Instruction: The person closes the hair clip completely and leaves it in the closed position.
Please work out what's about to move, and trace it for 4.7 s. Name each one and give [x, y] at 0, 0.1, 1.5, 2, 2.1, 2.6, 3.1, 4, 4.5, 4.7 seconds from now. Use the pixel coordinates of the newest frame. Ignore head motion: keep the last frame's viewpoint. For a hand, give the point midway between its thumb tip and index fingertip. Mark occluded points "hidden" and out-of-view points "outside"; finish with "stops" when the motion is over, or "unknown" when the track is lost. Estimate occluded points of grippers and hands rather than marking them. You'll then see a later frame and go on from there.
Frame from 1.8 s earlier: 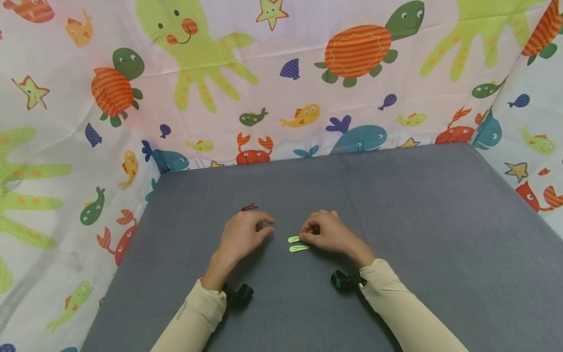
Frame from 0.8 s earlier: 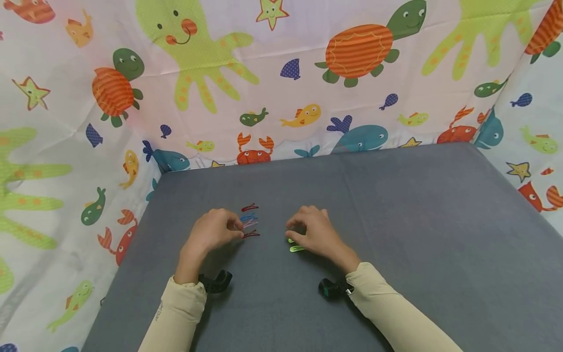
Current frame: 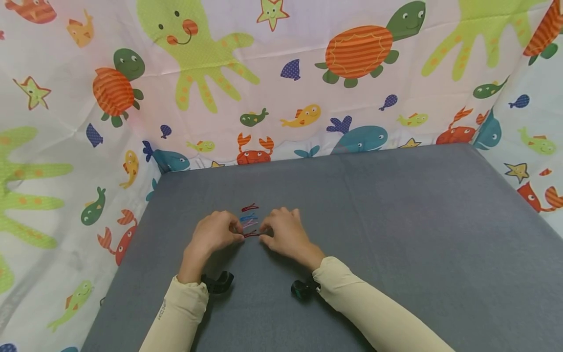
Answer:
red snap hair clip: [252, 235] [252, 235] [251, 234] [260, 223] [261, 222] [270, 218] [277, 219] [284, 220] stops
left hand: [246, 236] [246, 237] [248, 236] [258, 227] [259, 225] [268, 221] [276, 223] [283, 222] stops
right hand: [262, 234] [261, 234] [259, 233] [268, 223] [269, 222] [278, 219] [285, 216] [290, 221] stops

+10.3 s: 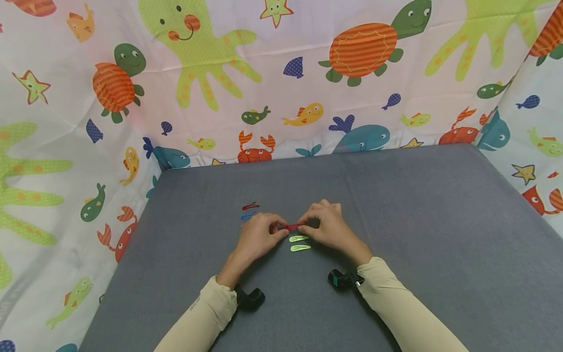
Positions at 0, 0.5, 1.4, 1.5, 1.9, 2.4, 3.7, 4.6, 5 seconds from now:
left hand: [291, 228] [292, 229] [292, 230] [292, 230] [292, 230] [291, 228] [251, 214] [245, 225] [247, 225]
right hand: [299, 227] [300, 229] [301, 229] [301, 229] [302, 229] [301, 227] [295, 218] [262, 221] [257, 221]

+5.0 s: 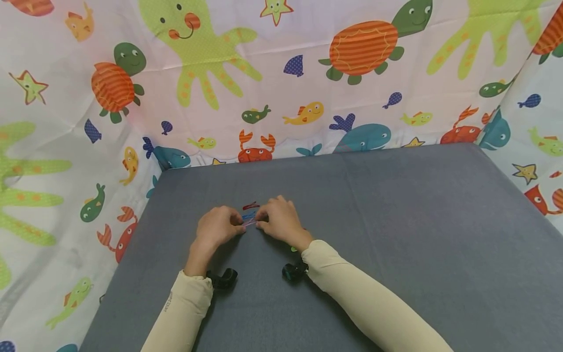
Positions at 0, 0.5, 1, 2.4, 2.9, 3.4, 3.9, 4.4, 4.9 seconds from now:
pink snap hair clip: [250, 223] [250, 223] [254, 223] [273, 216] [281, 214] [285, 215] [287, 214] [290, 212] [291, 215]
left hand: [247, 225] [247, 225] [252, 225] [271, 219] [279, 217] [283, 219] [285, 217] [288, 215] [291, 217]
right hand: [258, 221] [258, 222] [263, 221] [282, 219] [291, 218] [290, 213] [292, 215] [296, 213] [296, 216]

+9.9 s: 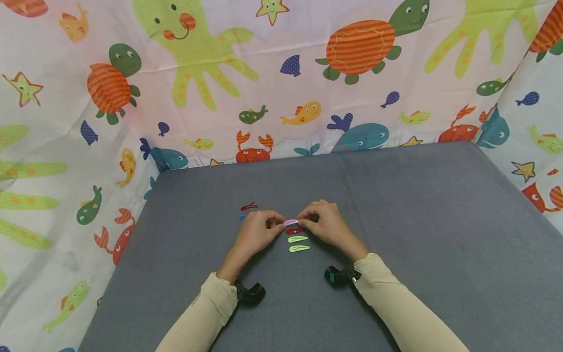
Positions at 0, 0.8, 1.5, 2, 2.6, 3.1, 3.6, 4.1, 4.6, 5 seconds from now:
left hand: [288, 222] [288, 224] [288, 224] [289, 224] [289, 224] [286, 219] [263, 207] [245, 204] [242, 212] [243, 215]
right hand: [300, 221] [301, 223] [301, 224] [301, 223] [302, 223] [301, 221] [300, 221] [289, 217] [266, 215] [260, 215]

